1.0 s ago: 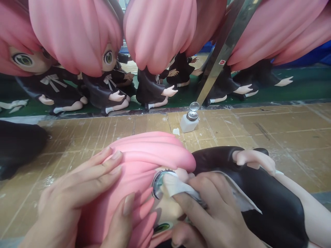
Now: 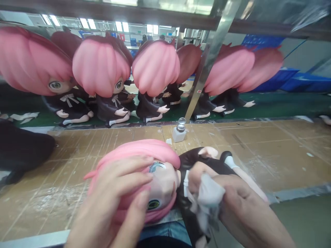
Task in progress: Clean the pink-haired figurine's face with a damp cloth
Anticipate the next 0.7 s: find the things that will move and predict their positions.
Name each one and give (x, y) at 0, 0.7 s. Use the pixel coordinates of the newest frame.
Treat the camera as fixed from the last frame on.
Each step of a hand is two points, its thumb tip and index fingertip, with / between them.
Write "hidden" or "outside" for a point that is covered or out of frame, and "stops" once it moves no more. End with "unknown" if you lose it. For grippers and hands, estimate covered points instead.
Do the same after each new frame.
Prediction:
white cloth with green stains: (208, 198) (214, 246)
left hand: (141, 187)/(152, 174) (215, 199)/(200, 204)
right hand: (224, 202)/(194, 208) (233, 212)/(218, 222)

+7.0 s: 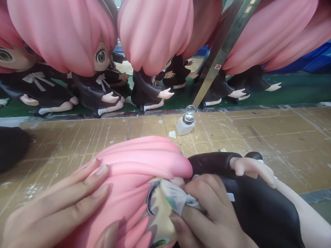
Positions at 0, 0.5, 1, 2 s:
white cloth with green stains: (178, 196) (182, 196) (222, 232) hidden
right hand: (181, 211)/(179, 210) (184, 213)/(181, 212) outside/(192, 229) unknown

